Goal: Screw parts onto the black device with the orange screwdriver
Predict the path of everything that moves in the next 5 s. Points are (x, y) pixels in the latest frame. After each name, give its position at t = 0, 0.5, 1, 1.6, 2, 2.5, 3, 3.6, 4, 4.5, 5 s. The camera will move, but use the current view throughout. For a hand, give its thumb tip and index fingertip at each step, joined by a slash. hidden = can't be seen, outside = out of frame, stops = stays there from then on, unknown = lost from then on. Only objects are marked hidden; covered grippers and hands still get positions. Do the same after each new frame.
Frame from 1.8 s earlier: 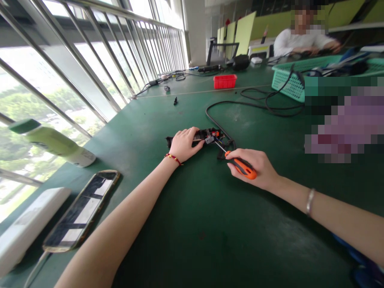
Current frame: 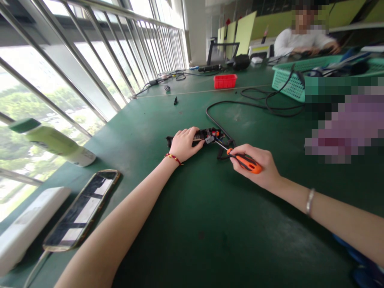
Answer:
orange and black screwdriver: (239, 158) (238, 158) (237, 161) (235, 164) (234, 165) (233, 167) (233, 167) (232, 168) (232, 167) (232, 167) (236, 163)
right hand: (233, 160)/(232, 157) (233, 161)/(232, 157) (231, 164)/(229, 160) (229, 168)/(226, 165) (228, 169)/(225, 166) (229, 171)/(224, 168) (227, 172)/(223, 168) (227, 172)/(223, 169) (227, 173)/(223, 169) (227, 172)/(224, 170) (228, 167)/(224, 162)

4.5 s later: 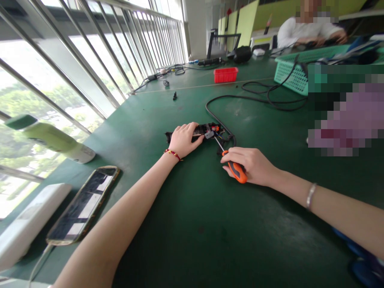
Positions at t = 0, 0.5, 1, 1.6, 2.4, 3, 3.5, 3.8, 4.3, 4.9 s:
orange and black screwdriver: (232, 162) (235, 159) (239, 150) (241, 148) (242, 149) (238, 154) (235, 159) (230, 166) (232, 165) (233, 163)
right hand: (226, 168)/(223, 166) (228, 163)/(224, 157) (235, 155)/(236, 150) (236, 153)/(239, 144) (236, 152)/(237, 144) (234, 156)/(230, 149) (228, 160)/(226, 156) (226, 166)/(222, 163) (225, 168)/(221, 162) (227, 163)/(220, 161)

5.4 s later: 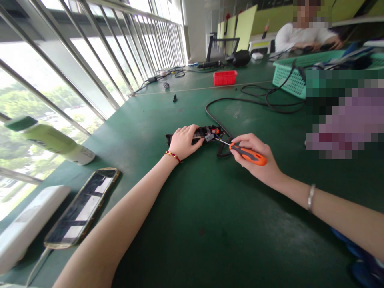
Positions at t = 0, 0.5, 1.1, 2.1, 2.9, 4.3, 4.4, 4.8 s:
orange and black screwdriver: (242, 152) (229, 170) (228, 171) (236, 161) (237, 144) (230, 154) stops
black corded device: (197, 134) (186, 136) (118, 136) (174, 130) (205, 132) (199, 135) stops
left hand: (203, 139)/(199, 130) (194, 139)/(187, 136) (127, 136)/(117, 131) (177, 135)/(179, 125) (168, 143)/(170, 146) (204, 137)/(210, 136) stops
right hand: (234, 154)/(231, 147) (230, 167)/(222, 169) (228, 169)/(222, 170) (233, 161)/(225, 160) (234, 153)/(228, 140) (229, 163)/(219, 150) stops

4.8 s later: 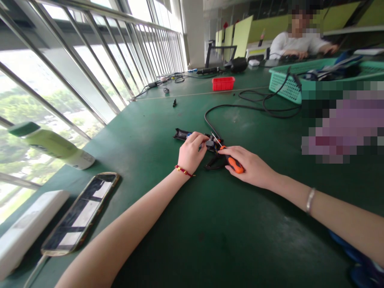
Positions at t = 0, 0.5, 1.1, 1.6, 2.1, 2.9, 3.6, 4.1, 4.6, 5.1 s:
orange and black screwdriver: (230, 158) (227, 162) (242, 145) (243, 145) (233, 156) (232, 156) (231, 155) (232, 155) (232, 155) (238, 151)
left hand: (203, 143)/(209, 141) (207, 146)/(212, 144) (210, 153)/(217, 154) (215, 157)/(219, 158) (207, 141)/(212, 140) (215, 144)/(215, 144) (214, 145)/(214, 145) (213, 146)/(216, 146) (212, 144)/(215, 144) (208, 147)/(209, 132)
right hand: (228, 167)/(218, 154) (229, 165)/(219, 161) (235, 150)/(233, 147) (235, 150)/(232, 146) (232, 163)/(224, 156) (231, 163)/(224, 157) (231, 162)/(223, 157) (231, 162)/(223, 156) (231, 161)/(223, 156) (233, 155)/(228, 144)

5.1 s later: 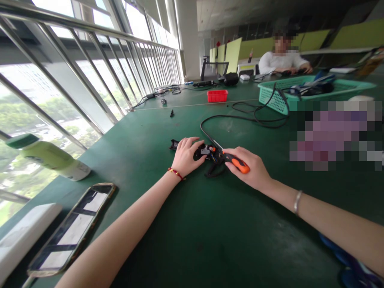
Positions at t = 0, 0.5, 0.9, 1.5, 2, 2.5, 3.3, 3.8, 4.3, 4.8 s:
orange and black screwdriver: (233, 160) (233, 168) (232, 167) (231, 168) (236, 169) (235, 171) (235, 170) (234, 168) (235, 172) (234, 166)
left hand: (205, 156)/(205, 142) (202, 158)/(195, 145) (202, 158)/(194, 146) (202, 158)/(195, 146) (203, 159)/(202, 148) stops
right hand: (228, 164)/(223, 153) (230, 172)/(228, 168) (229, 171)/(226, 166) (226, 173)/(225, 168) (232, 171)/(234, 162) (228, 173)/(230, 164) (229, 172)/(230, 160) (230, 171)/(231, 160) (228, 173)/(228, 165) (230, 170)/(233, 157)

